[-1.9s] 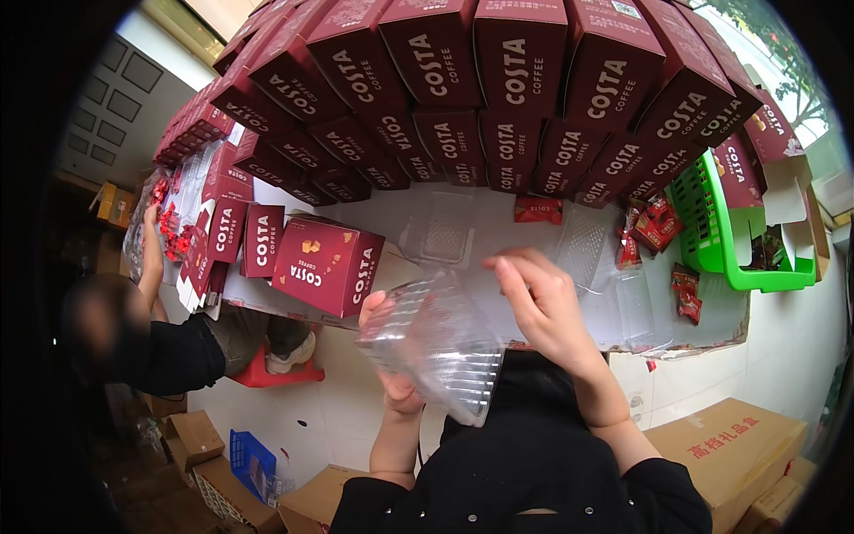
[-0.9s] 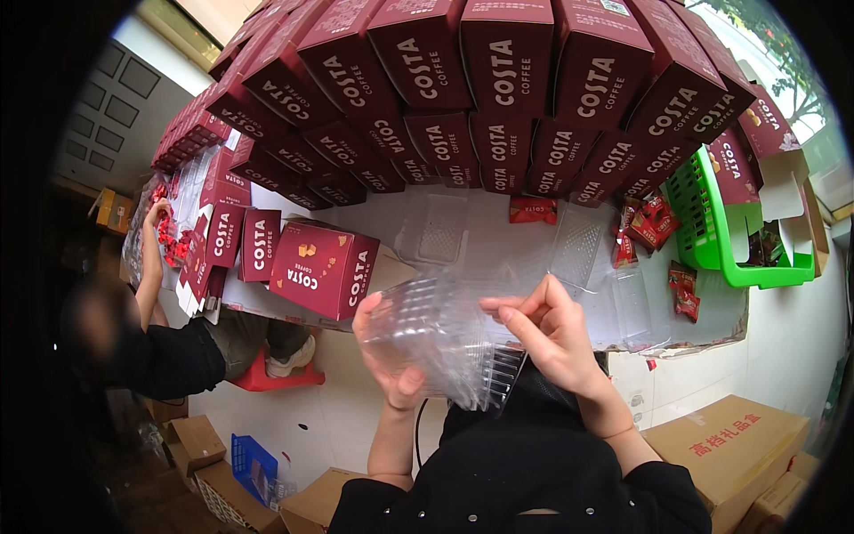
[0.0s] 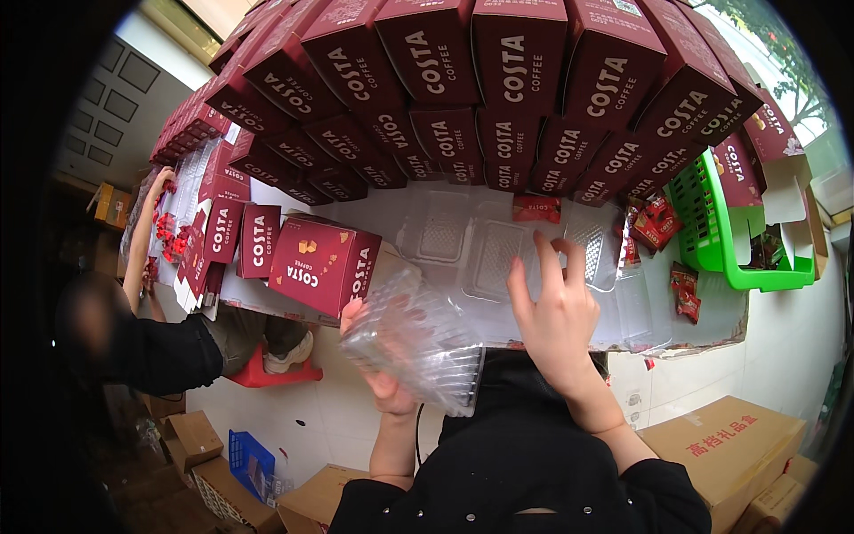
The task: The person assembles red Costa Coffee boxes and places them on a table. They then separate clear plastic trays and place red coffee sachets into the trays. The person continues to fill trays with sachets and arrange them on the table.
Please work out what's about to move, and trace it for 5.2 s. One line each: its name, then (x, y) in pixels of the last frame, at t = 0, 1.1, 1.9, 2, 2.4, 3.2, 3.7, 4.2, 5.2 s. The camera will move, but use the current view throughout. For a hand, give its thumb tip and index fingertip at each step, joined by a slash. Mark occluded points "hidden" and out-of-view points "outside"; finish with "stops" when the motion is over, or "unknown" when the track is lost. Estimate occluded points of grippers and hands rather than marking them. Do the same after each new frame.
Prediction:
stack of clear plastic trays: (414, 340) (451, 339) (458, 345) (462, 346) (466, 342) (489, 365) (496, 367) (526, 370) (499, 358)
clear plastic tray: hidden hidden hidden hidden (546, 369) (666, 325) (715, 309) (724, 315) (724, 315)
left hand: (387, 375)/(356, 298) (447, 381)/(386, 295) (461, 387)/(397, 299) (456, 383)/(399, 295) (417, 361)/(433, 288) (445, 371)/(460, 290) (457, 368)/(470, 290) (488, 372)/(505, 289) (517, 412)/(490, 315)
right hand: (521, 265)/(539, 238) (486, 340)/(495, 303) (494, 346)/(512, 337) (505, 345)/(522, 345) (565, 345)/(577, 346) (681, 329)/(684, 332) (733, 325)/(736, 324) (621, 382)/(614, 345) (543, 366)/(554, 339)

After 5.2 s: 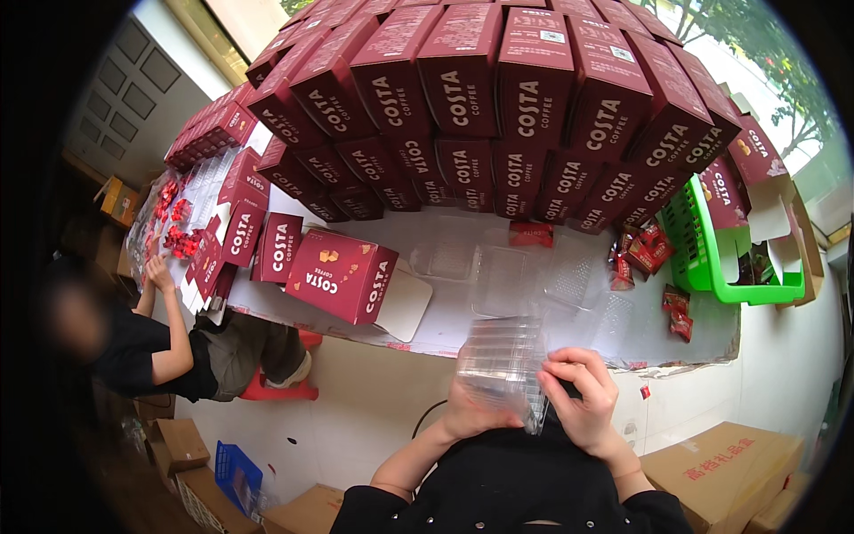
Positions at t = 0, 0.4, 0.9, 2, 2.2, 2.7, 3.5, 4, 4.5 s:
stack of clear plastic trays: (502, 371) (488, 357) (503, 361) (240, 164) hidden hidden hidden hidden hidden
clear plastic tray: (536, 376) (675, 361) (755, 349) (715, 339) (711, 338) (718, 331) stops
clear plastic tray: (615, 324) (615, 324) (615, 324) (615, 324) (615, 324) (615, 324) (615, 324) (601, 356) (590, 353)
red coffee sachet: (681, 324) (681, 324) (681, 324) (681, 324) (681, 324) (681, 324) (660, 322) (651, 299) (647, 303)
red coffee sachet: (675, 299) (675, 299) (675, 299) (675, 299) (675, 299) (675, 299) (675, 299) (662, 294) (652, 299)
left hand: (519, 422)/(494, 332) (454, 389)/(462, 305) (449, 371)/(505, 317) (224, 165)/(222, 168) (242, 166)/(237, 166) (211, 155)/(210, 155) (569, 368)/(584, 353) (567, 409)/(564, 399) (574, 390)/(586, 377)
right hand: (543, 378)/(555, 352) (693, 370)/(694, 357) (761, 369)/(762, 364) (747, 341)/(736, 339) (745, 342)/(734, 340) (753, 350)/(754, 346) (656, 340)/(660, 314) (647, 316)/(653, 295) (639, 318)/(635, 291)

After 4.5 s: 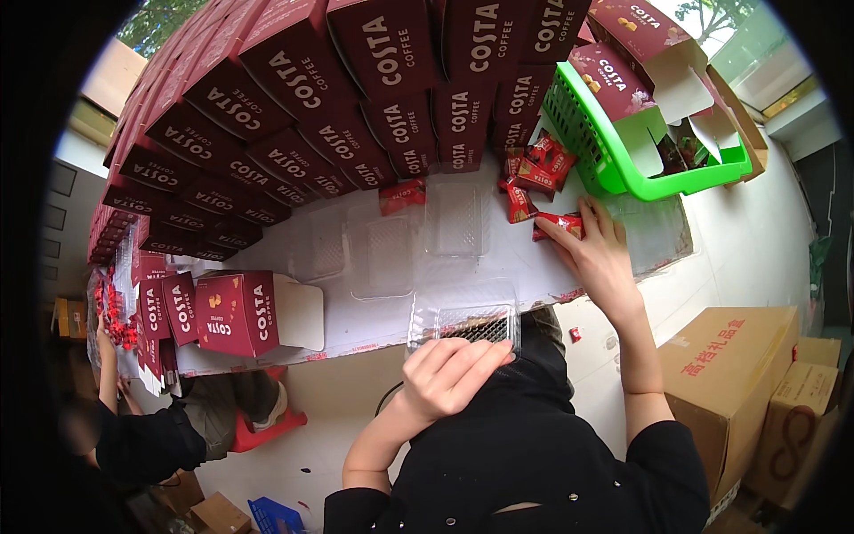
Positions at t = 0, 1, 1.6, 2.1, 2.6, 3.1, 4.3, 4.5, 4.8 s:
clear plastic tray: (464, 324) (503, 323) (508, 322) (506, 310) (501, 308) (507, 312) (505, 308) (509, 313) (508, 317)
red coffee sachet: (556, 228) (567, 242) (558, 234) (503, 332) (501, 328) (503, 324) (503, 329) (507, 333) hidden
red coffee sachet: (563, 220) (558, 222) (558, 218) (492, 317) (510, 318) (510, 311) (512, 300) (514, 304) (513, 313)
red coffee sachet: (536, 179) (536, 179) (536, 179) (536, 179) (536, 179) (536, 179) (534, 200) (518, 192) (492, 204)
red coffee sachet: (519, 203) (519, 203) (519, 203) (519, 203) (519, 203) (519, 203) (519, 203) (519, 203) (484, 225)
left hand: (499, 350)/(503, 334) (476, 354)/(472, 351) (495, 353)/(489, 344) (496, 339)/(486, 292) (491, 340)/(498, 292) (488, 340)/(494, 300) (481, 341)/(488, 330) (482, 350)/(494, 330) (485, 352)/(507, 323)
right hand: (560, 244)/(544, 216) (593, 240)/(573, 234) (572, 242)/(568, 231) (524, 332)/(505, 322) (518, 336)/(499, 308) (506, 336)/(507, 305) (531, 211)/(542, 187) (507, 209)/(531, 194) (490, 221)/(517, 198)

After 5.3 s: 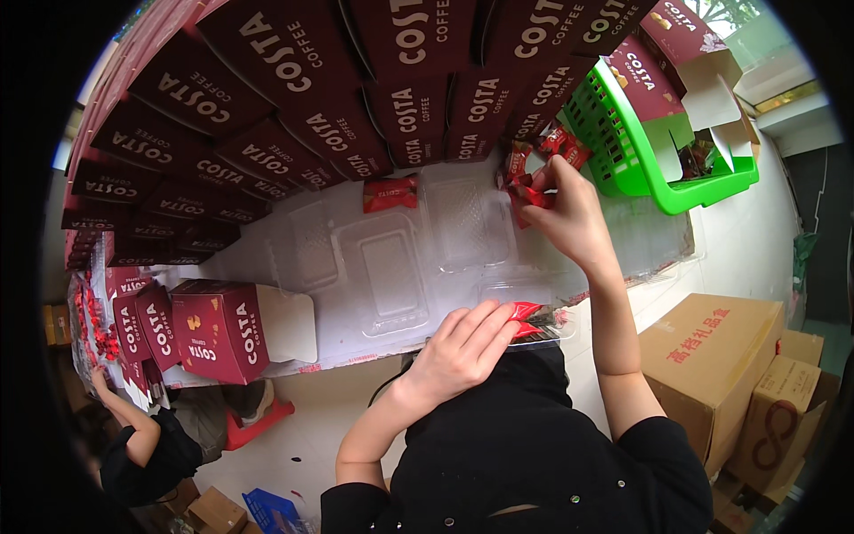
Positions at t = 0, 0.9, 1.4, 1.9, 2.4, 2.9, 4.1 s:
red coffee sachet: (536, 195) (534, 301) (527, 293) (512, 291) (514, 285) (510, 292) (504, 293)
red coffee sachet: (522, 210) (513, 307) (520, 318) (525, 323) hidden hidden hidden
red coffee sachet: (552, 142) (552, 142) (552, 142) (552, 142) (552, 142) (552, 141) (534, 170)
left hand: (498, 339)/(509, 322) (502, 341)/(511, 330) (506, 344)/(510, 335) (508, 343)/(513, 334) (506, 337)/(496, 344) stops
right hand: (527, 205)/(543, 187) (518, 313)/(526, 290) (532, 300)/(521, 265) (532, 304)/(529, 293) (538, 285)/(536, 277) (555, 149)/(584, 141) (521, 179)/(522, 161)

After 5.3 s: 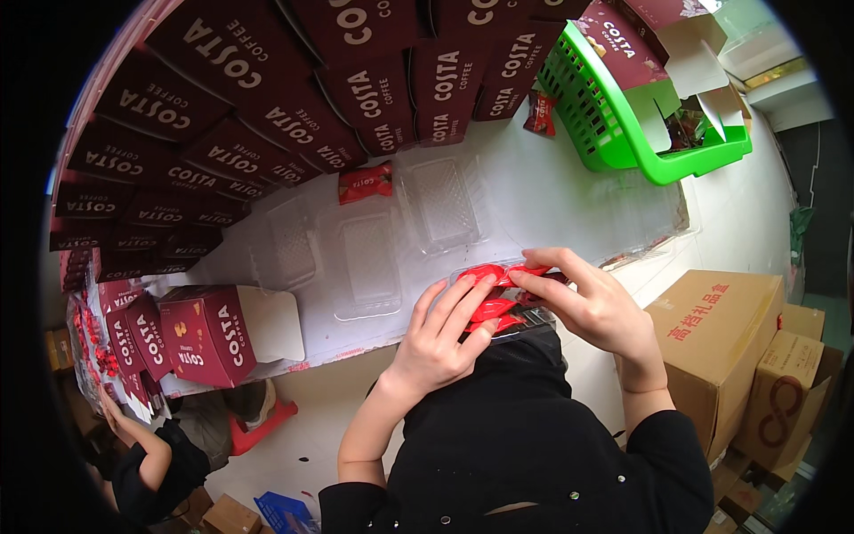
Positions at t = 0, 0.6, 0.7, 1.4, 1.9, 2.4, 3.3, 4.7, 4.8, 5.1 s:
clear plastic tray: (507, 300) (506, 299) (505, 299) (505, 296) (503, 297) (503, 294) (496, 296) (490, 291) (492, 291) (486, 287)
red coffee sachet: (483, 276) (479, 277) (477, 276) (474, 275) (474, 275) (471, 276) (474, 274) (463, 275) (463, 275) (457, 272)
red coffee sachet: (526, 271) (520, 269) (519, 268) (516, 266) (515, 267) (516, 266) (506, 270) (501, 259) stops
red coffee sachet: (540, 115) (540, 115) (540, 115) (539, 111) (539, 154) (545, 304) (519, 303) (513, 300) (514, 299) (510, 294)
red coffee sachet: (366, 182) (366, 182) (366, 182) (366, 182) (366, 182) (366, 182) (366, 182) (543, 309) (542, 308) (528, 303)
left hand: (489, 323)/(476, 326) (483, 326)/(476, 330) (483, 325)/(476, 329) (476, 322)/(514, 294) (476, 325)/(511, 293) (477, 321)/(506, 291) (483, 329)/(519, 302) (482, 323)/(512, 295) (478, 323)/(509, 294) (467, 317)/(504, 289)
right hand: (539, 300)/(520, 274) (549, 301)/(519, 266) (548, 304)/(520, 267) (538, 145)/(538, 115) (551, 174)/(548, 134) (570, 318)/(535, 306) (485, 224)/(450, 197) (564, 315)/(554, 310) (566, 313)/(555, 307) (553, 312)/(533, 306)

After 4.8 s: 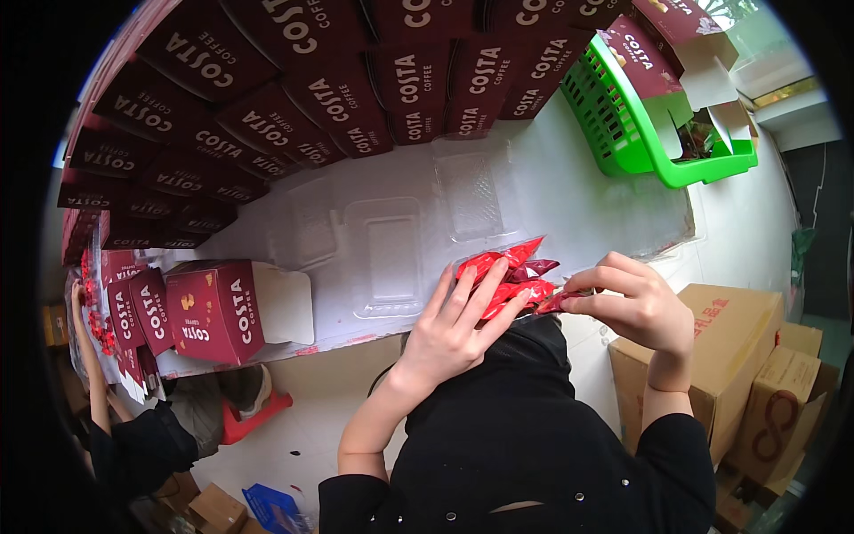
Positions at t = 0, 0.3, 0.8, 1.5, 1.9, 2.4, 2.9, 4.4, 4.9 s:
clear plastic tray: (507, 284) (502, 279) (497, 275) (499, 274) (499, 270) (501, 270) (507, 272) (571, 171) (571, 171)
red coffee sachet: (480, 267) (474, 263) (469, 259) (469, 257) (471, 252) (478, 254) (483, 254) hidden hidden
red coffee sachet: (536, 268) (533, 264) (528, 257) (532, 254) (531, 248) (535, 253) hidden hidden hidden
red coffee sachet: (531, 291) (526, 286) (523, 281) (528, 277) (529, 269) (525, 272) (530, 276) hidden hidden
red coffee sachet: (558, 302) (544, 297) (523, 300) (542, 288) hidden hidden hidden hidden hidden
left hand: (492, 315)/(525, 287) (480, 309)/(519, 282) (475, 304)/(512, 274) (481, 304)/(528, 285) (489, 305)/(528, 287) (477, 300)/(522, 283) (484, 303)/(527, 284) (479, 299)/(500, 285) (485, 300)/(501, 285)
right hand: (580, 308)/(570, 301) (567, 307)/(549, 299) (561, 309)/(534, 298) (565, 303)/(545, 288) (552, 295)/(541, 275) (552, 290)/(541, 266) (549, 300)/(535, 246) outside (558, 8)/outside

